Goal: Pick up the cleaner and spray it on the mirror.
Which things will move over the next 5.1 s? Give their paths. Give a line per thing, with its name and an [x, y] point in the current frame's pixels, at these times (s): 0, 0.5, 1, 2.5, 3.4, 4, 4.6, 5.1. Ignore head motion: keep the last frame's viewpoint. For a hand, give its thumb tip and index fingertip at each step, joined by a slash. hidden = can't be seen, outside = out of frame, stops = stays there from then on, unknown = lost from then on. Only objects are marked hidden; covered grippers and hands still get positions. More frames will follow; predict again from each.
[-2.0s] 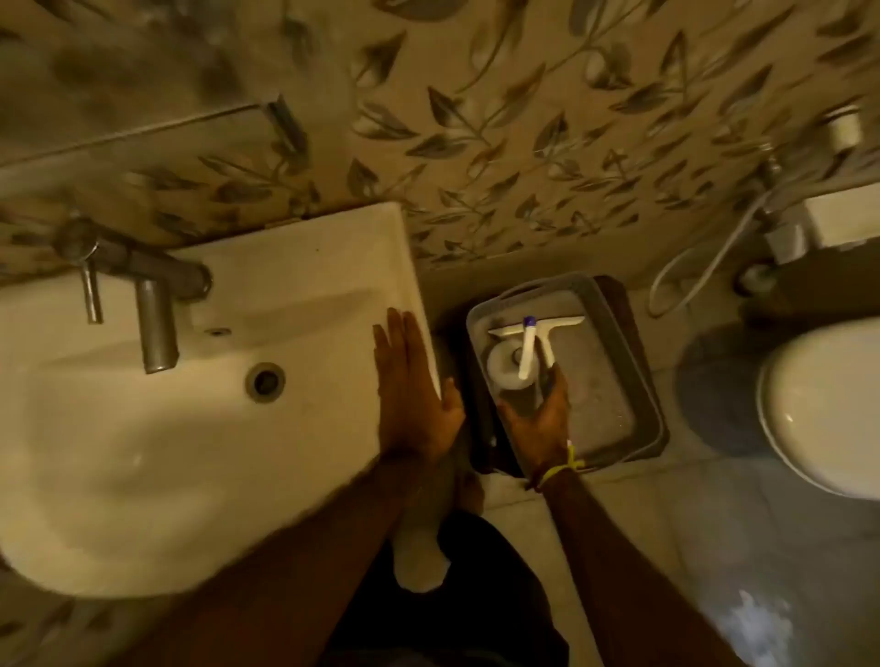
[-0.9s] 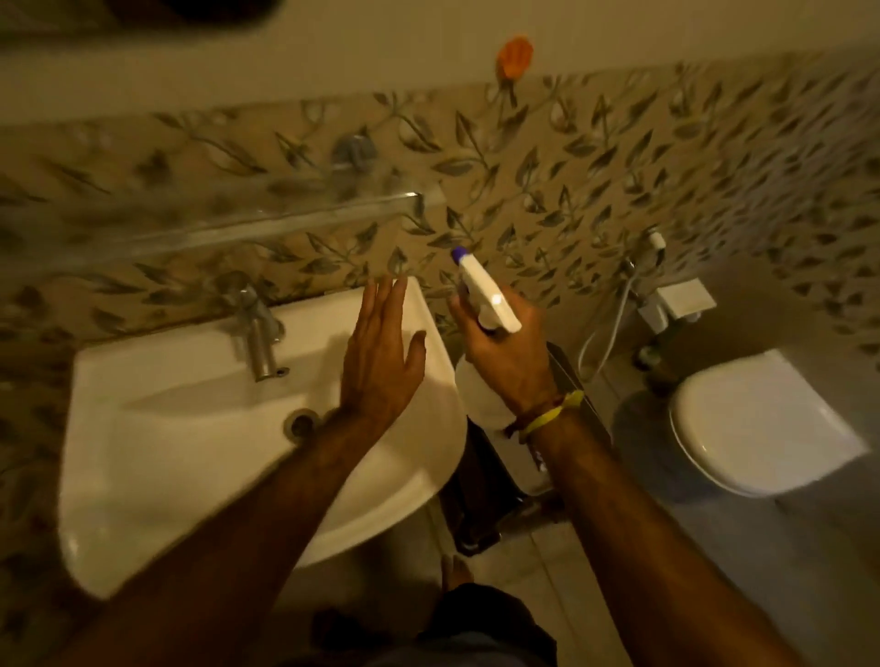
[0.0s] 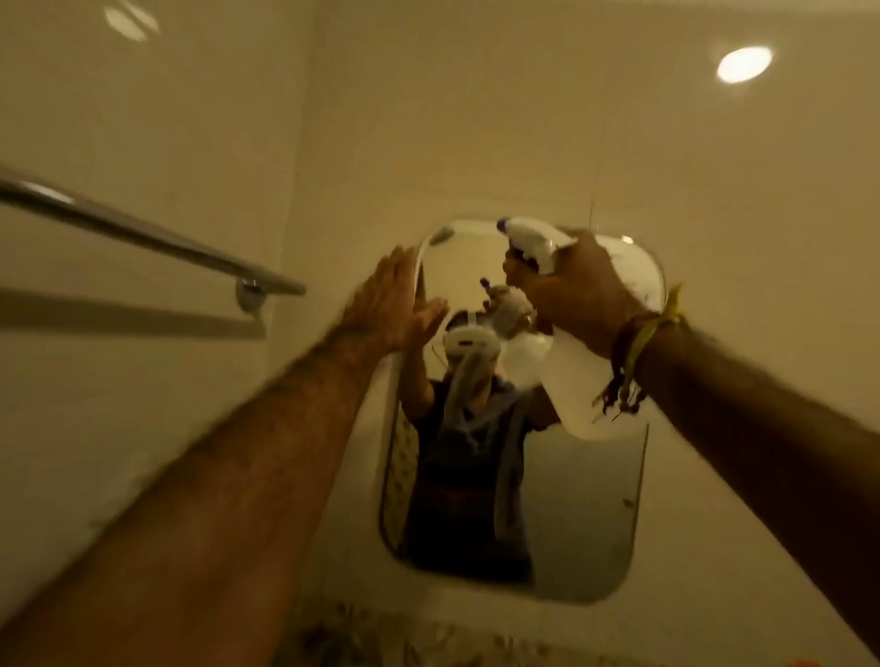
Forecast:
translucent spray bottle with white head and blue nozzle: [575, 327] [599, 345] [705, 370] [660, 442] [508, 535] [537, 491] [597, 415] [541, 510]
left hand: [447, 297]/[413, 245] [446, 314]/[399, 263] [472, 329]/[402, 276] [454, 374]/[398, 317] [408, 393]/[390, 348] [417, 393]/[390, 344] [427, 355]/[400, 304] [417, 356]/[396, 307]
right hand: [508, 258]/[515, 245] [539, 260]/[542, 265] [666, 268]/[675, 273] [610, 349]/[614, 352] [441, 507]/[455, 497] [483, 453]/[489, 439] [547, 335]/[553, 336] [492, 434]/[499, 420]

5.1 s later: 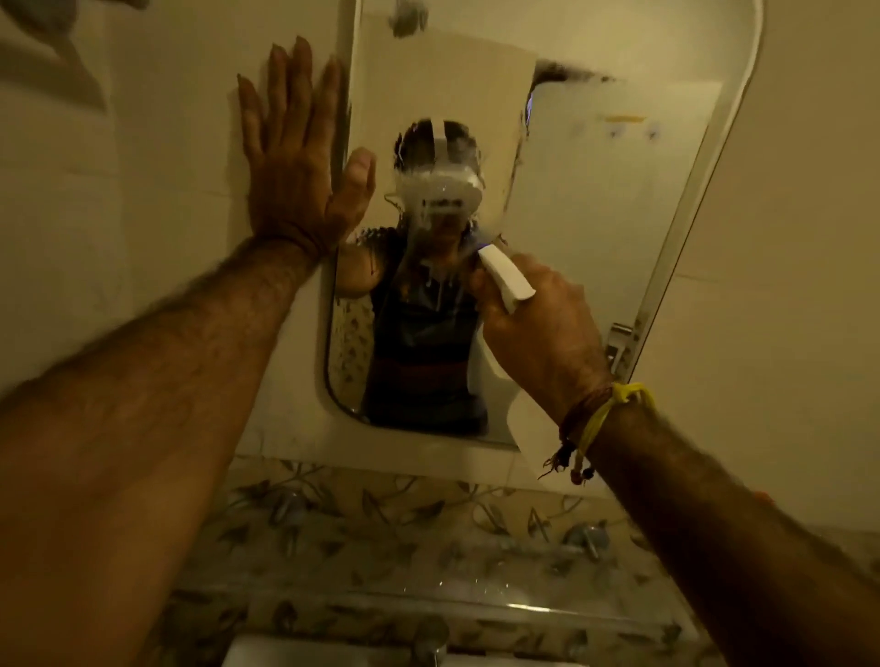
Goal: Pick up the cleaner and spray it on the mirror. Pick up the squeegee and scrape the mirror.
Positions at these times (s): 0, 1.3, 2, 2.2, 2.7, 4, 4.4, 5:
translucent spray bottle with white head and blue nozzle: [536, 364] [692, 326] [533, 385] [585, 397] [639, 476] [615, 487] [723, 637] outside
left hand: [365, 144]/[328, 56] [387, 164]/[345, 57] [387, 162]/[350, 71] [388, 163]/[349, 74] [388, 165]/[347, 63] [407, 183]/[356, 87] [577, 474]/[539, 382] outside
right hand: [478, 267]/[487, 249] [702, 193]/[698, 205] [491, 292]/[498, 269] [560, 292]/[562, 294] [606, 367]/[611, 380] [577, 426]/[588, 437] [696, 498]/[687, 489] outside

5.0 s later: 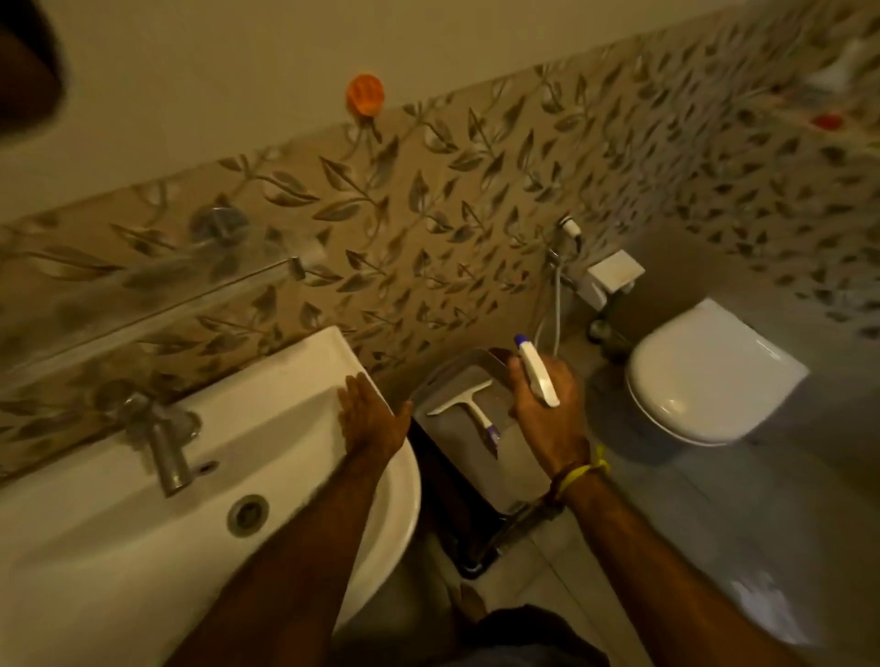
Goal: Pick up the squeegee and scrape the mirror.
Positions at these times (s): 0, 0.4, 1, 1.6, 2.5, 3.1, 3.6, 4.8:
translucent spray bottle with white head and blue nozzle: [532, 413] [519, 422] [448, 398] [456, 419] [461, 423] [461, 423] [461, 423] hidden
white squeegee with blue grip: [473, 407] [473, 407] [473, 407] [473, 407] [478, 407] [497, 335] [326, 111] hidden
left hand: [408, 399]/[355, 370] [403, 409]/[357, 375] [399, 408]/[357, 378] [400, 406]/[359, 378] [400, 407]/[358, 379] [403, 399]/[360, 375] [227, 317]/[207, 271] unknown
right hand: [512, 356]/[508, 366] [503, 392]/[501, 396] [434, 381]/[440, 386] [462, 431]/[472, 401] [485, 415]/[491, 418] [501, 348]/[504, 352] [288, 187]/[302, 183] unknown

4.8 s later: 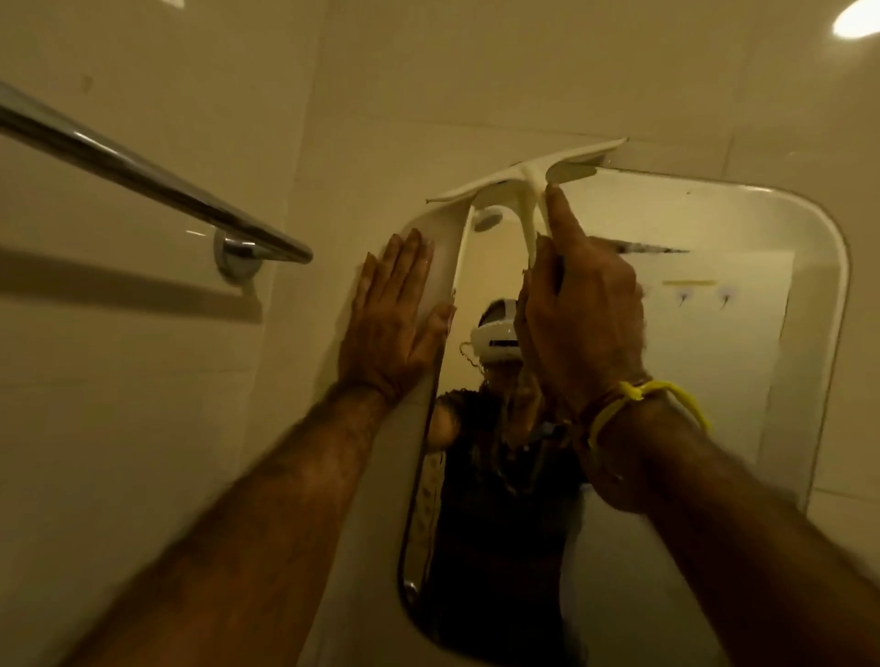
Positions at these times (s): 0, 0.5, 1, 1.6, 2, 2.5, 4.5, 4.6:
white squeegee with blue grip: [538, 204] [540, 247] [577, 219] [612, 261] [637, 285] [688, 289] hidden [563, 320]
left hand: [443, 299]/[420, 239] [456, 306]/[418, 241] [458, 310]/[425, 246] [489, 324]/[456, 242] [492, 327]/[461, 246] [496, 334]/[470, 251] unknown
right hand: [546, 239]/[562, 175] [541, 304]/[559, 232] [577, 270]/[595, 189] [593, 320]/[637, 249] [601, 340]/[663, 279] [654, 325]/[727, 267] unknown

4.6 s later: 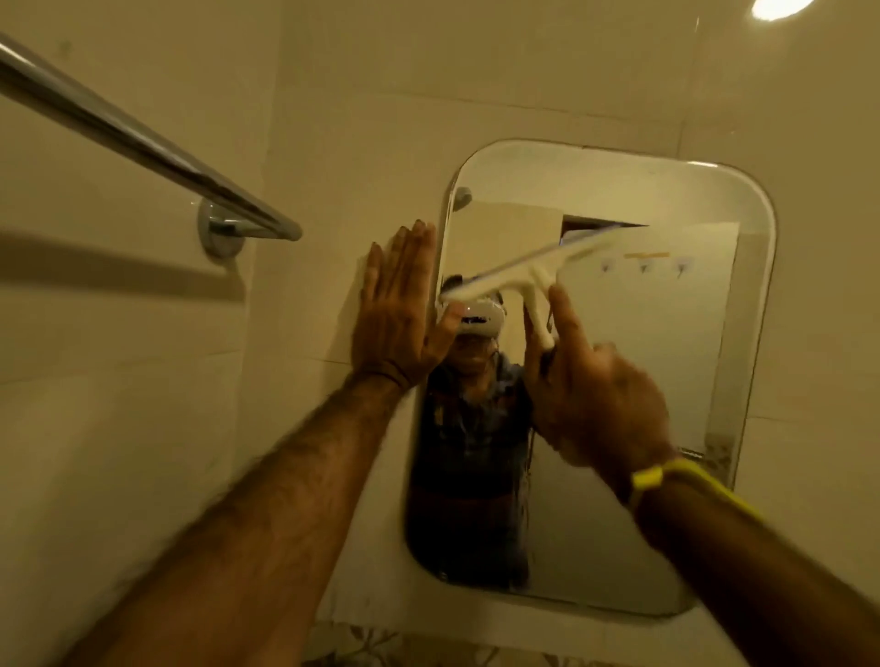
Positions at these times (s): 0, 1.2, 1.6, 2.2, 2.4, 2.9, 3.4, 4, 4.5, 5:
white squeegee with blue grip: [545, 289] [611, 356] [666, 349] [743, 353] [696, 400] [605, 390] [538, 346] [506, 332] [593, 373] [604, 415]
left hand: [452, 290]/[421, 227] [473, 360]/[437, 285] [485, 362]/[445, 288] [491, 364]/[447, 288] [488, 364]/[446, 289] [479, 361]/[442, 290] [456, 365]/[410, 296] [462, 372]/[414, 306] [465, 378]/[431, 310] [478, 386]/[431, 312]
right hand: [538, 345]/[560, 271] [598, 428]/[625, 368] [639, 397]/[675, 347] [716, 377]/[770, 348] [657, 426]/[712, 398] [568, 427]/[627, 389] [518, 414]/[552, 350] [514, 400]/[525, 337] [577, 432]/[606, 379] [582, 474]/[617, 422]

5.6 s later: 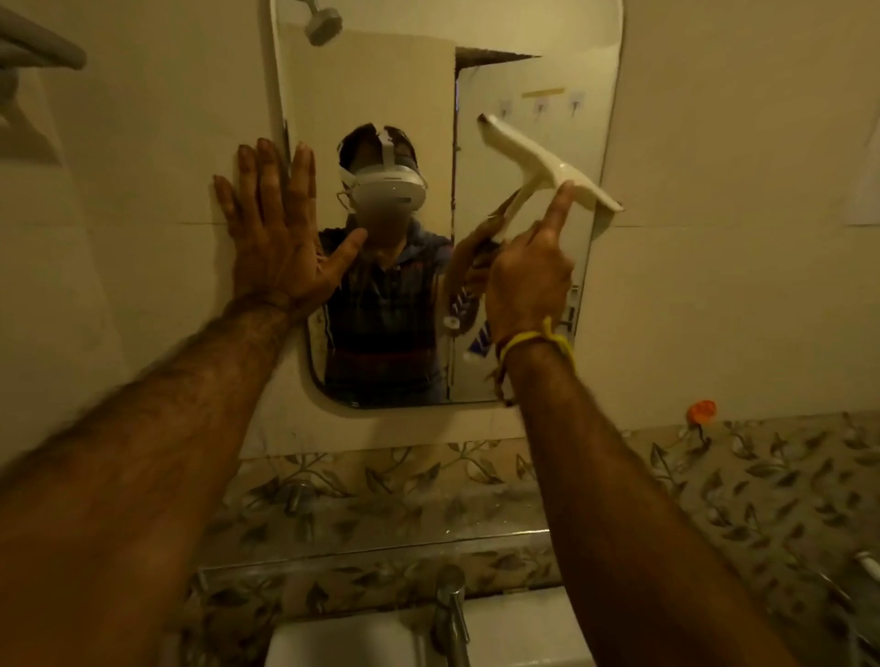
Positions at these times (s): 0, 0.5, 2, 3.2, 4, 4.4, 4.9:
white squeegee with blue grip: [560, 186] [573, 207] [422, 300] [568, 278] [430, 289] [362, 257] [437, 314]
left hand: [361, 230]/[295, 149] [364, 226]/[298, 147] [313, 227]/[266, 165] [359, 261]/[302, 195] [325, 264]/[274, 200] [302, 251]/[246, 187] [330, 261]/[278, 213]
right hand: [529, 221]/[582, 181] [542, 238]/[597, 209] [449, 356]/[435, 309] [542, 310]/[584, 276] [419, 348]/[441, 290] [382, 324]/[373, 262] [452, 382]/[451, 323]

